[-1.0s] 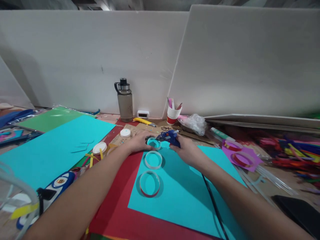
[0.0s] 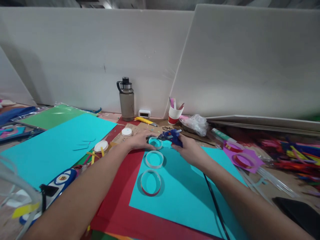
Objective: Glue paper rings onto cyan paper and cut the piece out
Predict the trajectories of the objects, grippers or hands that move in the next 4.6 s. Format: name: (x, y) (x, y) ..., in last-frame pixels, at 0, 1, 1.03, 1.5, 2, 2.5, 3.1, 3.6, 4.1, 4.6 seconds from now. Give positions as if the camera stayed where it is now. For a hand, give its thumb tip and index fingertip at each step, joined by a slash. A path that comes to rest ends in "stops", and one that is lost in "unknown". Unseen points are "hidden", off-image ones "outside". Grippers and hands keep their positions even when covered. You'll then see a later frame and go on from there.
blue hot glue gun: (172, 135) (168, 138) (168, 138) (165, 138) (165, 139) (168, 139) (168, 139) (170, 138) (169, 139) (165, 139)

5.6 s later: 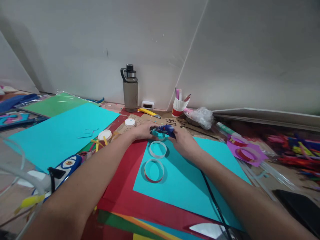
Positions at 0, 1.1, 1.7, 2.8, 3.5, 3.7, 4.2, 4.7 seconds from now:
right hand: (169, 137)/(168, 130) (175, 137)/(175, 131) (176, 138)/(175, 133) (175, 138)/(174, 132) (171, 137)/(171, 131) (174, 137)/(173, 131) (173, 137)/(173, 132) (175, 138)/(175, 133)

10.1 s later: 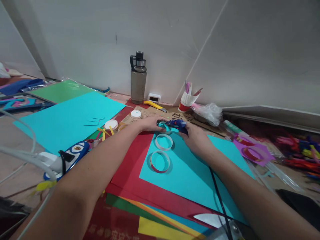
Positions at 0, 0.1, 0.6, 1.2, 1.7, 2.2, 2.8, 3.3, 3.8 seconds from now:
blue hot glue gun: (178, 125) (178, 125) (179, 124) (179, 125) (181, 125) (183, 127) (180, 131) (182, 135) (183, 136)
cyan paper sheet with rings: (194, 171) (194, 171) (194, 171) (194, 171) (194, 168) (198, 171) (202, 178) (205, 183) (205, 184)
small paper ring: (165, 127) (165, 127) (164, 127) (163, 127) (163, 127) (163, 132) (162, 139) (163, 144) (163, 144)
left hand: (165, 131)/(168, 121) (165, 131)/(168, 121) (165, 131)/(168, 121) (157, 118)/(159, 119) (158, 125)/(158, 123) (163, 125)/(159, 123) (157, 130)/(156, 132) (160, 132)/(157, 134) (165, 132)/(162, 135)
right hand: (180, 131)/(178, 124) (180, 131)/(178, 124) (181, 131)/(181, 125) (181, 132)/(180, 125) (182, 133)/(180, 125) (183, 135)/(182, 130) (181, 139)/(178, 134) (184, 143)/(179, 137) (184, 145)/(181, 139)

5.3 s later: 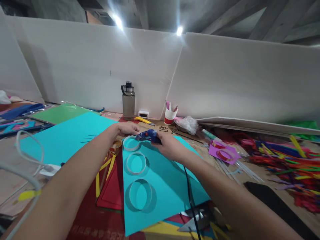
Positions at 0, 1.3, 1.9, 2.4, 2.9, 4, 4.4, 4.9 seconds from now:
blue hot glue gun: (150, 136) (152, 147) (150, 147) (146, 149) (147, 151) (146, 151) stops
cyan paper sheet with rings: (161, 173) (172, 173) stops
small paper ring: (131, 143) (133, 154) (134, 155) stops
left hand: (144, 138)/(140, 138) (137, 160)/(134, 145) (138, 164)/(134, 143) (138, 164)/(135, 142) (138, 164)/(138, 148) (138, 165)/(138, 152) stops
right hand: (152, 143)/(147, 137) (153, 154)/(150, 150) (151, 153)/(149, 151) (150, 154)/(148, 152) (153, 156)/(151, 155) (152, 156)/(151, 156) (152, 156)/(150, 156) (153, 158)/(152, 158)

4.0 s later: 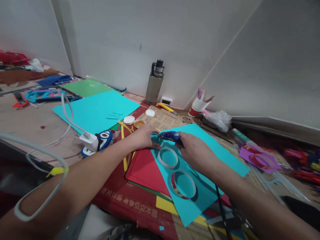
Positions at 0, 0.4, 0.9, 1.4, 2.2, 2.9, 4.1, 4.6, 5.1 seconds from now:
blue hot glue gun: (171, 137) (170, 137) (172, 139) (171, 138) (169, 137) (171, 138) (173, 140) (179, 138) (178, 137)
left hand: (161, 148)/(160, 136) (161, 148)/(160, 137) (161, 148)/(160, 135) (161, 147)/(160, 135) (161, 148)/(157, 135) (160, 147)/(157, 136) (161, 147)/(157, 136) (153, 124)/(151, 131) (158, 135)/(156, 127)

